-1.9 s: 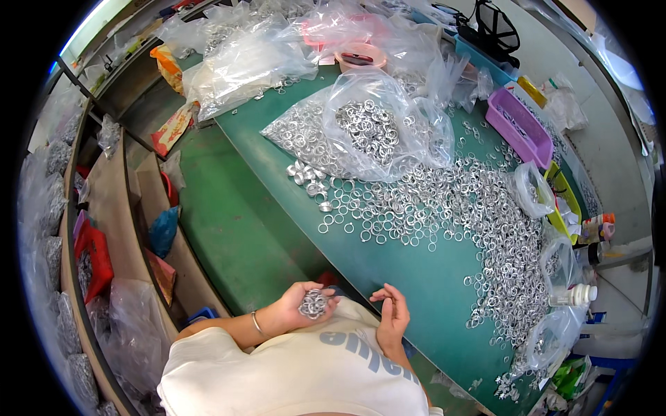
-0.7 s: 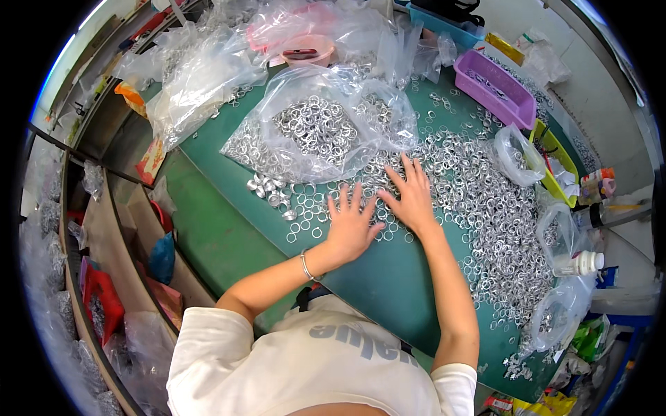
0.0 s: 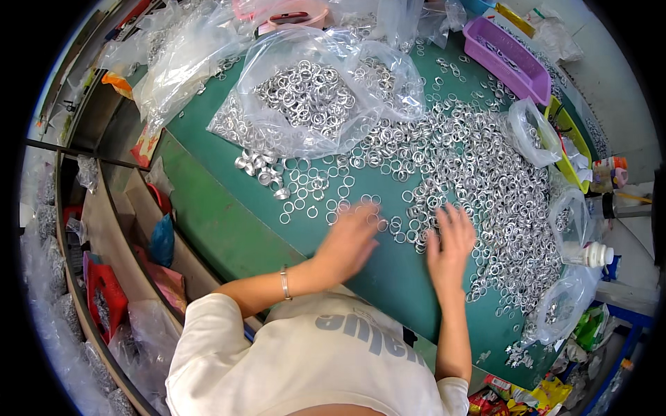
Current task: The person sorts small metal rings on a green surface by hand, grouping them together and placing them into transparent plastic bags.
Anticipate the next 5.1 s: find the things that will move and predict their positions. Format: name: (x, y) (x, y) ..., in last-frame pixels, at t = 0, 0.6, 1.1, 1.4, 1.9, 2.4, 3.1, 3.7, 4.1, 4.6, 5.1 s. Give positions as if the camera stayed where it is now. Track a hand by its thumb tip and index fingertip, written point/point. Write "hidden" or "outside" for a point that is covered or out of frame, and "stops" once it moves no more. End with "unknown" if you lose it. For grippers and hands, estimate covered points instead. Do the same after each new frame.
left hand: (370, 248)/(384, 225) (387, 251)/(405, 230) (366, 229)/(388, 217) (376, 226)/(399, 212) (397, 235)/(425, 224) (385, 215)/(396, 209) (395, 262)/(402, 254) (387, 272)/(413, 258) (405, 260)/(418, 246) (394, 247)/(400, 242) (384, 239)/(396, 230)
right hand: (431, 234)/(438, 213) (463, 246)/(466, 228) (437, 257)/(444, 237) (434, 240)/(435, 218) (423, 252)/(430, 231) (436, 261)/(445, 245) (428, 264)/(440, 252) (424, 276)/(432, 263) (463, 252)/(467, 250) (414, 260)/(416, 249) (416, 266)/(420, 253)

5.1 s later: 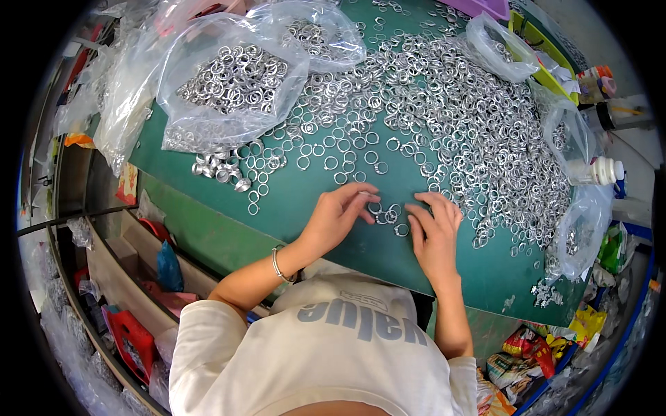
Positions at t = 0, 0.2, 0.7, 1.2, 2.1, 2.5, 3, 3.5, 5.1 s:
left hand: (364, 201)/(374, 188) (362, 208)/(367, 183) (361, 209)/(375, 188) (346, 204)/(364, 183) (337, 167)/(355, 142) (349, 175)/(355, 155) (351, 181)/(366, 154) (350, 169)/(371, 142) (344, 159)/(350, 148)
right hand: (408, 221)/(408, 207) (405, 222)/(404, 207) (400, 212)/(402, 191) (384, 212)/(387, 184) (399, 183)/(394, 161) (378, 162)/(375, 132) (393, 168)/(389, 144) (407, 174)/(409, 155) (395, 179)/(404, 152)

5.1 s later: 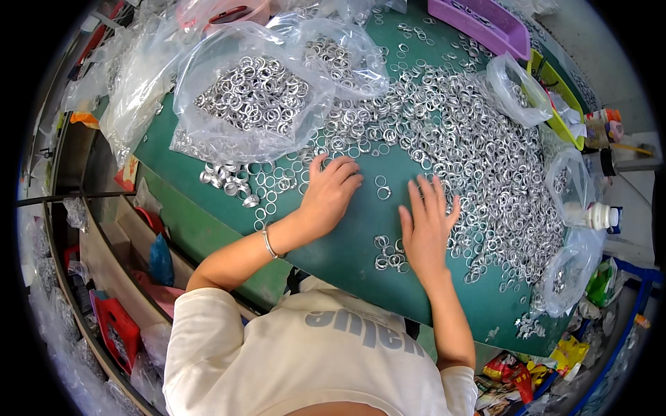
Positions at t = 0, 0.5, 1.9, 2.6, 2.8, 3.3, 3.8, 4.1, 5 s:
left hand: (352, 185)/(360, 175) (379, 238)/(392, 225) (374, 237)/(407, 220) (370, 246)/(393, 232) (383, 252)/(401, 234) (407, 228)/(433, 214) (401, 193)/(416, 176) (394, 206)/(420, 192) (397, 221)/(422, 210)
right hand: (399, 210)/(411, 186) (414, 209)/(420, 188) (422, 224)/(427, 205) (426, 231)/(427, 215) (412, 219)/(412, 197) (470, 241)/(477, 229) (448, 215)/(454, 193) (449, 247)/(460, 230) (429, 248)/(434, 230)

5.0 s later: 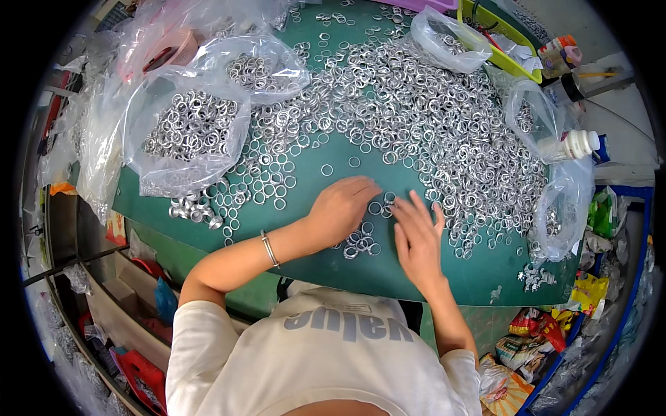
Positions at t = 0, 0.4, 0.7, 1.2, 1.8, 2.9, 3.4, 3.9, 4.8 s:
left hand: (359, 205)/(381, 187) (358, 226)/(386, 214) (359, 180)/(386, 158) (355, 188)/(370, 171) (334, 167)/(343, 158) (340, 165)/(346, 153) (354, 168)/(368, 155) (345, 186)/(351, 180) (359, 180)/(362, 166)
right hand: (399, 223)/(399, 204) (413, 215)/(416, 196) (411, 197)/(418, 175) (385, 201)/(391, 173) (387, 195)/(388, 171) (401, 179)/(400, 159) (388, 207)/(385, 186) (390, 227)/(385, 206) (402, 181)/(404, 176)

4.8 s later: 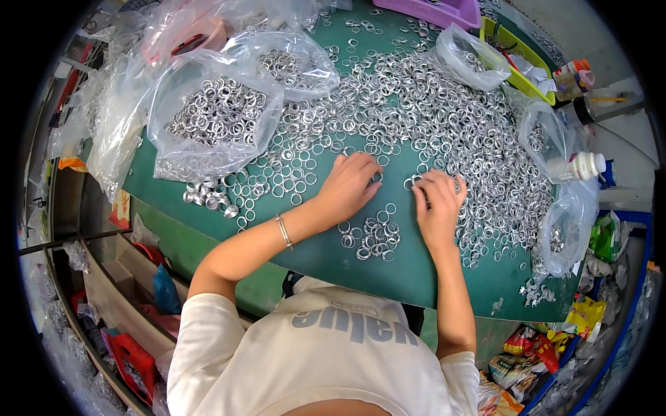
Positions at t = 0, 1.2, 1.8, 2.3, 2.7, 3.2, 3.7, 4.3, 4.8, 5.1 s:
small bunch of silver metal rings: (373, 236) (373, 236) (373, 236) (373, 244) (367, 249) (360, 245) (356, 240) (368, 243) (370, 235) (365, 239)
left hand: (375, 184)/(379, 170) (357, 218)/(375, 200) (355, 189)/(372, 171) (360, 245)/(380, 220) (324, 289)/(340, 285) (343, 277)/(357, 272) (343, 275)/(358, 272) (347, 269)/(363, 269) (342, 255)/(365, 268) (352, 253)/(377, 265)
right hand: (416, 188)/(419, 184) (390, 209)/(394, 201) (405, 190)/(410, 186) (388, 246)/(387, 224) (372, 273)/(377, 235) (353, 265)/(351, 240) (357, 258)/(358, 252) (387, 223)/(391, 212) (348, 289)/(346, 255) (359, 266)/(351, 226)

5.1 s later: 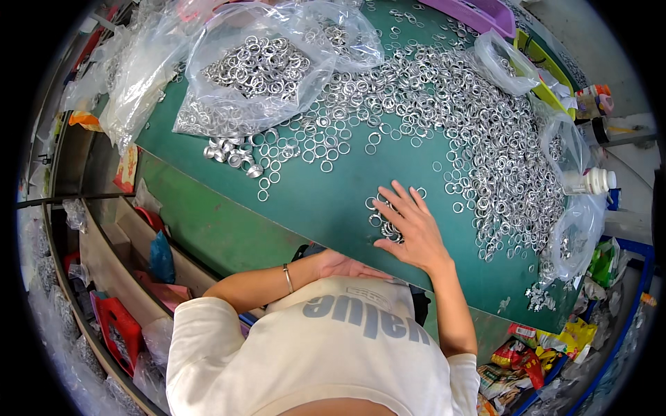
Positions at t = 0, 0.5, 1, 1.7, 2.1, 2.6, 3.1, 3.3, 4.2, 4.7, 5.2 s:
small bunch of silver metal rings: (387, 218) (379, 224) (348, 262) (342, 262) (311, 264) (232, 69) hidden hidden hidden hidden hidden
left hand: (371, 233)/(393, 248) (371, 228)/(398, 263) (365, 245)/(372, 258) (355, 251)/(366, 259) (320, 243)/(326, 254) (223, 55)/(233, 50) (298, 98)/(299, 69) (381, 141)/(395, 119) (430, 116)/(444, 108) (407, 96)/(420, 85) (426, 125)/(439, 110)
right hand: (378, 245)/(377, 203) (363, 254)/(358, 222) (351, 291)/(340, 278) (367, 268)/(356, 263) (399, 236)/(390, 232) (385, 233)/(378, 228) (381, 230)/(375, 224) (429, 219)/(438, 209) (388, 166)/(412, 134) (386, 145)/(382, 123) (468, 122)/(465, 107)

